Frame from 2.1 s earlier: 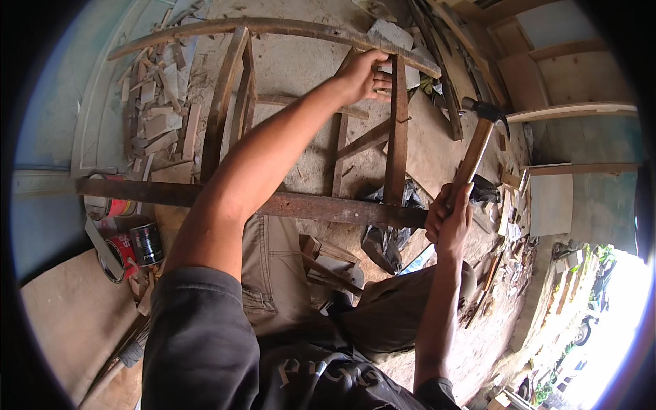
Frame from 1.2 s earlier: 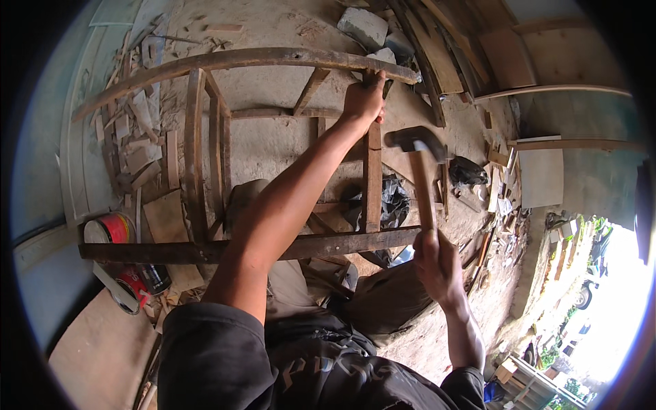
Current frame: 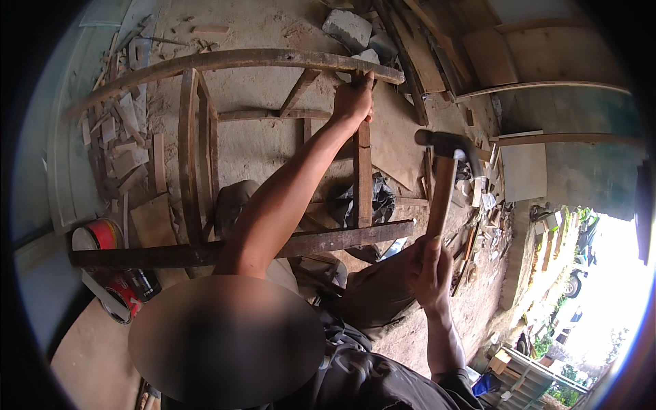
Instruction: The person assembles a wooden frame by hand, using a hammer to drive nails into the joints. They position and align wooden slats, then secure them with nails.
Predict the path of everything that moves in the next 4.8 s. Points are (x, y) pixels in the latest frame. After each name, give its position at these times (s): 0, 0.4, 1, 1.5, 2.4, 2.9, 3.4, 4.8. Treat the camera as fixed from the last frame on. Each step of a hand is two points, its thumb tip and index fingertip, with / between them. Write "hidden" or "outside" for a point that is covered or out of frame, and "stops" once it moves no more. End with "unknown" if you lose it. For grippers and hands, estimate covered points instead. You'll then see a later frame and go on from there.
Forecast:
wooden chair frame: (275, 159) (279, 156) (276, 156) (279, 155) (277, 155) (279, 155) (287, 158) (262, 159)
claw hammer with wooden handle: (443, 187) (560, 251) (442, 181) (454, 182) (427, 179) (453, 191) (406, 206) (392, 198)
left hand: (375, 73)/(371, 91) (380, 71)/(376, 90) (375, 70)/(375, 87) (380, 72)/(376, 90) (377, 70)/(377, 84) (377, 69)/(376, 89) (390, 76)/(385, 94) (361, 68)/(363, 98)
right hand: (438, 238)/(413, 259) (484, 257)/(453, 246) (435, 235)/(421, 244) (436, 236)/(411, 254) (428, 229)/(414, 245) (436, 237)/(414, 260) (396, 256)/(402, 256) (394, 240)/(386, 251)

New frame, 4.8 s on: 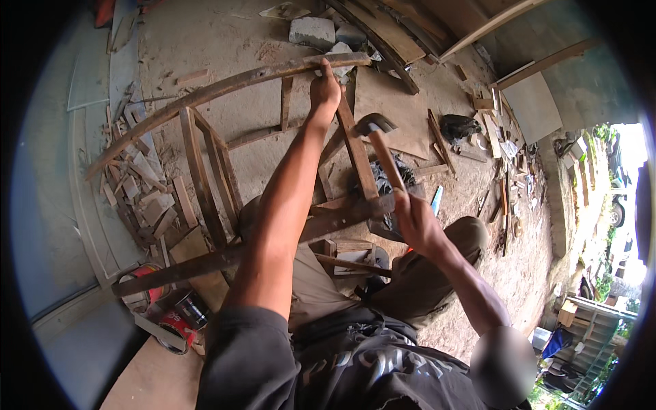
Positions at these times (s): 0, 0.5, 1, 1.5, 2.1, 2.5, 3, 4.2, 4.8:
wooden chair frame: (269, 169) (245, 148) (276, 158) (276, 158) (278, 163) (286, 160) (294, 176) (284, 194) (290, 214)
claw hammer with wooden handle: (386, 159) (404, 112) (405, 110) (377, 104) (412, 103) (420, 102) (424, 125) (412, 112) (397, 122)
left hand: (322, 59)/(337, 84) (290, 58)/(308, 74) (310, 194)/(295, 203) (224, 186)/(206, 187) (186, 202)/(203, 234) (179, 212)/(197, 238) (143, 249)/(166, 228) (218, 204)/(198, 203) (219, 198)/(202, 197)
right hand: (400, 196)/(401, 212) (411, 162)/(407, 179) (399, 150)/(400, 159) (383, 146)/(379, 151) (408, 140)/(400, 155) (417, 140)/(404, 150) (428, 137)/(412, 150) (427, 135)/(414, 142) (417, 135)/(405, 143)

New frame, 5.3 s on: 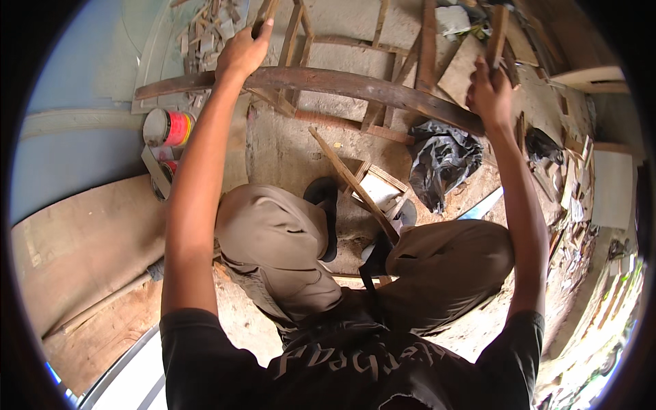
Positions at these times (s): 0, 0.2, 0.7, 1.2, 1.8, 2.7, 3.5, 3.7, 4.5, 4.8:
wooden chair frame: (333, 61) (339, 53) (333, 50) (333, 50) (325, 48) outside (390, 40) (392, 45) (384, 55) (393, 52)
claw hammer with wooden handle: (497, 36) (492, 41) (521, 132) (482, 157) (442, 181) stops
left hand: (269, 23)/(253, 32) (264, 27)/(251, 29) (279, 122)/(266, 114) (306, 93)/(285, 103) (240, 121)/(227, 120) unknown
right hand: (476, 59)/(472, 70) (481, 58)/(482, 70) (510, 140)/(507, 150) (467, 171)/(474, 174) (337, 73)/(350, 54) (484, 6)/(472, 5) (399, 97)/(375, 104) (395, 111)/(378, 119) (389, 37)/(406, 54) (345, 29)/(361, 57)

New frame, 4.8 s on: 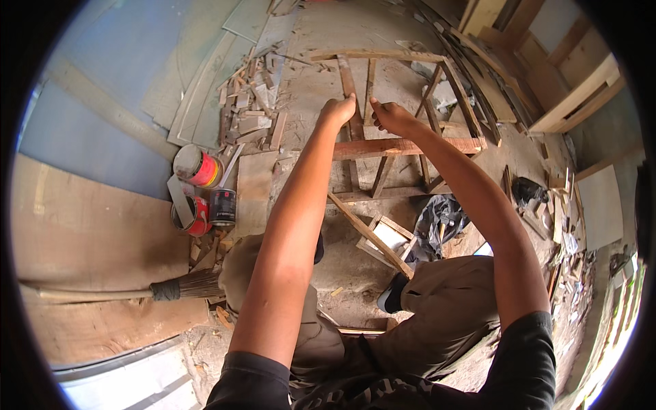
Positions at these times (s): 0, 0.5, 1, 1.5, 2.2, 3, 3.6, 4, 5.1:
wooden chair frame: (400, 121) (396, 124) (396, 126) (389, 121) (389, 124) (400, 140) (391, 138) (379, 136) (396, 132)
left hand: (349, 95)/(340, 109) (352, 95)/(341, 105) (348, 93)/(340, 104) (342, 93)/(341, 106) (342, 92)/(339, 100) (347, 92)/(340, 101) (332, 90)/(329, 99) (333, 90)/(329, 100) (348, 91)/(341, 100)
right hand: (369, 98)/(378, 123) (369, 97)/(373, 121) (357, 115)/(354, 110) (348, 109)/(347, 103) (346, 111)/(344, 103) (450, 230)/(449, 232) (437, 226)/(443, 222) (440, 222)/(443, 212) (456, 220)/(456, 218)

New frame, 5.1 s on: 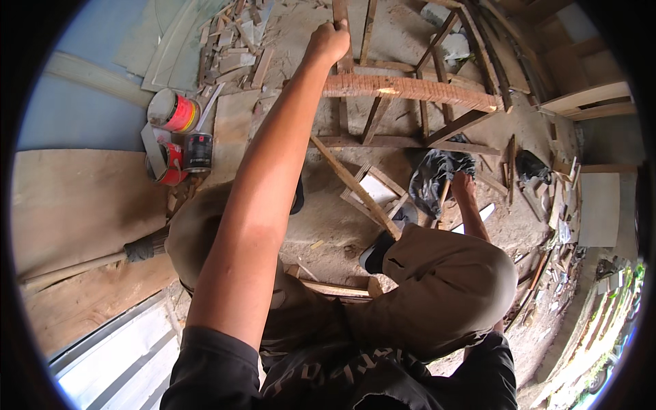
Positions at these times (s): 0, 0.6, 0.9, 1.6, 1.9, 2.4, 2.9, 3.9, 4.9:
wooden chair frame: (402, 72) (402, 63) (400, 61) (400, 61) (400, 66) (404, 63) (405, 61) (393, 60) (398, 72)
small metal nail: hidden hidden hidden hidden (364, 29) (354, 13) (340, 13) (333, 20) hidden
left hand: (345, 19)/(338, 29) (333, 17)/(334, 27) (330, 22)/(330, 30) (336, 22)/(334, 34) (338, 23)/(326, 19) (332, 25)/(328, 20) (337, 23)/(334, 16) (341, 18)/(337, 20) (342, 14)/(329, 10)
right hand: (457, 180)/(457, 177) (391, 16)/(396, 7) (361, 40)/(361, 29) (358, 39)/(359, 31) (362, 27)/(364, 24) (358, 16)/(356, 6) (354, 15)/(351, 7) (476, 73)/(483, 59) (431, 206)/(436, 212)

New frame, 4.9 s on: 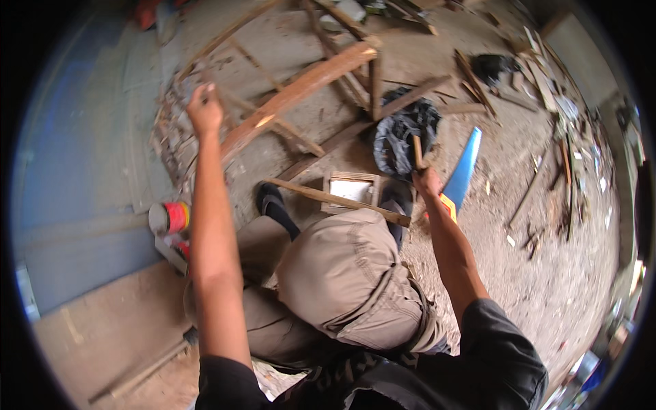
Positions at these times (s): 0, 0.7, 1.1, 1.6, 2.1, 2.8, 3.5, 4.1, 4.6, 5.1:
wooden chair frame: (287, 87) (278, 84) (272, 77) (273, 76) (273, 81) (275, 82) (273, 93) (271, 83) (255, 83) (274, 82)
claw hammer with wooden handle: (418, 154) outside (208, 69) (203, 70) (206, 66) (213, 55) (269, 34) (319, 71) (341, 40) (298, 41)
left hand: (208, 84)/(201, 86) (214, 86)/(211, 91) (215, 82)/(214, 86) (216, 84)/(217, 84) (215, 84)/(215, 85) (216, 86)/(215, 87) (214, 96)/(209, 101) (232, 123)/(214, 105) (239, 115)/(218, 110) (199, 106)/(227, 105)
right hand: (412, 169)/(422, 172) (401, 58)/(394, 36) (238, 79)/(251, 73) (232, 74)/(242, 65) (238, 76)/(246, 65) (235, 69)/(256, 65) (275, 50)/(282, 66) (296, 68)/(299, 67) (297, 52)/(305, 60) (287, 54)/(292, 63)

